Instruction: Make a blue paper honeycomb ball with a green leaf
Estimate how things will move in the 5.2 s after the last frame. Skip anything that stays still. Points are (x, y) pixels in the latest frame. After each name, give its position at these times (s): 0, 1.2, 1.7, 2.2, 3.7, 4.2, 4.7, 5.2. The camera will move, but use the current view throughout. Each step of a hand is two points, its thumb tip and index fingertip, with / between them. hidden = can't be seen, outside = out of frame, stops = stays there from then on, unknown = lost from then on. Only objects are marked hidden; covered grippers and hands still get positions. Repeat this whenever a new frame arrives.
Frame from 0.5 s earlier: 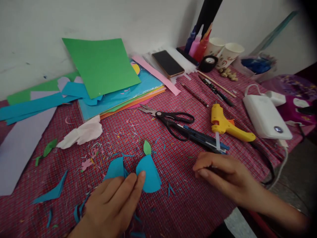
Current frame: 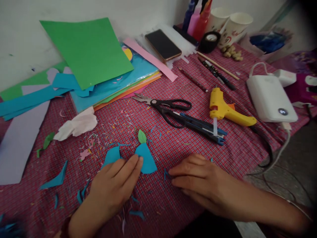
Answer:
yellow hot glue gun: (223, 108) (223, 108) (220, 105) hidden (180, 148) (178, 147) (186, 164) (196, 175)
left hand: (132, 172)/(141, 162) (126, 178)/(141, 165) (131, 176)/(141, 164) (137, 201)/(139, 207) (139, 192)/(145, 196) (139, 192)/(142, 199) (141, 191)/(142, 199) (142, 193)/(141, 201)
right hand: (183, 190)/(172, 187) (184, 189)/(179, 186) (223, 116)/(220, 106) unknown

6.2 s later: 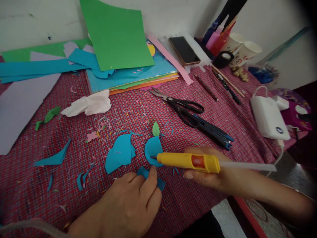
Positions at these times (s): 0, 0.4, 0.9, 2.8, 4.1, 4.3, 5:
yellow hot glue gun: (191, 161) (186, 149) (192, 145) (252, 122) (239, 109) stops
folded blue paper semicircle: (153, 178) (153, 178) (153, 178) (153, 178) (147, 185) (144, 175) (136, 152)
left hand: (152, 193)/(152, 197) (148, 191)/(152, 197) (144, 194)/(150, 196) (148, 189)/(149, 197) unknown
right hand: (180, 173)/(190, 173) (177, 159)/(172, 157) (183, 154)/(175, 151) (230, 130)/(241, 124) (172, 174)/(179, 184) (189, 170)/(189, 174) (177, 172)/(162, 167)

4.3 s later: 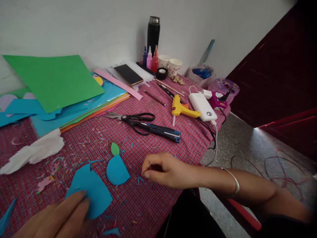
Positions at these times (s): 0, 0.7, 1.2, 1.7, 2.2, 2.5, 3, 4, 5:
folded blue paper semicircle: (115, 199) (105, 179) (121, 218) (123, 198) (123, 196) (121, 197) (112, 182) (117, 175) (117, 172)
right hand: (143, 177)/(145, 179) (138, 182)/(125, 184) (136, 187)/(124, 184) (136, 189)/(126, 184) (138, 180)/(135, 183) (139, 174)/(140, 178) (137, 178)/(142, 180) (130, 171)/(134, 171) (132, 178)/(133, 175)

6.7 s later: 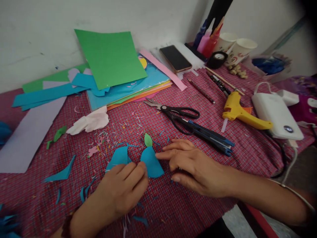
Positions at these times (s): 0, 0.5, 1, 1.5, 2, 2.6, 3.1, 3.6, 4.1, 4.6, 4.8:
yellow hot glue gun: (238, 110) (238, 110) (238, 110) (236, 107) (220, 124) (186, 158) (186, 158) (191, 164) (198, 176) (203, 182) (202, 184)
folded blue paper semicircle: (118, 158) (118, 158) (115, 167) (121, 167) (114, 167) (119, 162) stops
left hand: (142, 177)/(146, 177) (110, 158)/(112, 155) (118, 172)/(124, 164) (116, 175)/(126, 162) (115, 162)/(119, 162) (110, 163)/(114, 165) (111, 162)/(113, 165) (111, 163)/(114, 163) (112, 160)/(114, 163) stops
right hand: (171, 180)/(172, 176) (172, 194)/(171, 193) (191, 157)/(187, 159) (237, 119)/(240, 107) unknown

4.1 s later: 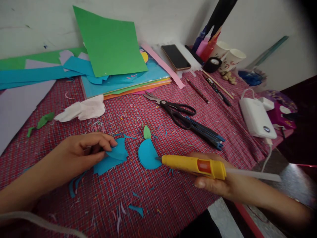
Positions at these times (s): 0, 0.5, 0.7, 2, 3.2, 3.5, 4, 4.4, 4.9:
yellow hot glue gun: (196, 165) (199, 170) (198, 172) (177, 150) (217, 110) (213, 111) (215, 115) stops
folded blue paper semicircle: (116, 151) (116, 151) (116, 151) (116, 151) (139, 160) (145, 163) (146, 159) (148, 156) (149, 155)
right hand: (192, 183)/(185, 175) (195, 189)/(192, 182) (193, 192)/(192, 184) (170, 164)/(159, 152) (219, 116)/(218, 113) (217, 118)/(212, 109) (168, 156)/(159, 157) (164, 154)/(154, 151) (164, 154)/(153, 151)

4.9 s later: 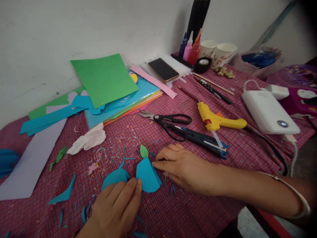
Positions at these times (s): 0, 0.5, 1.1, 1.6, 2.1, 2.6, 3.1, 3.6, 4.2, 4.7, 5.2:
folded blue paper semicircle: (114, 178) (114, 178) (114, 178) (114, 178) (114, 178) (115, 181) (111, 181) (122, 237) (143, 231) (151, 227) outside
left hand: (132, 196)/(141, 188) (134, 193)/(143, 187) (137, 194)/(143, 188) (140, 193)/(144, 185) (112, 186)/(123, 175) (117, 189)/(120, 170) (113, 185)/(108, 191) outside (145, 230)/outside (124, 224)/(140, 210) outside
right hand: (163, 173)/(152, 170) (164, 173)/(154, 171) (165, 177)/(161, 181) (165, 177)/(161, 182) (165, 181)/(149, 181) (168, 183)/(151, 186) (166, 161)/(171, 164) outside (156, 221)/(164, 222) (157, 202)/(166, 206) (221, 130)/(210, 113)

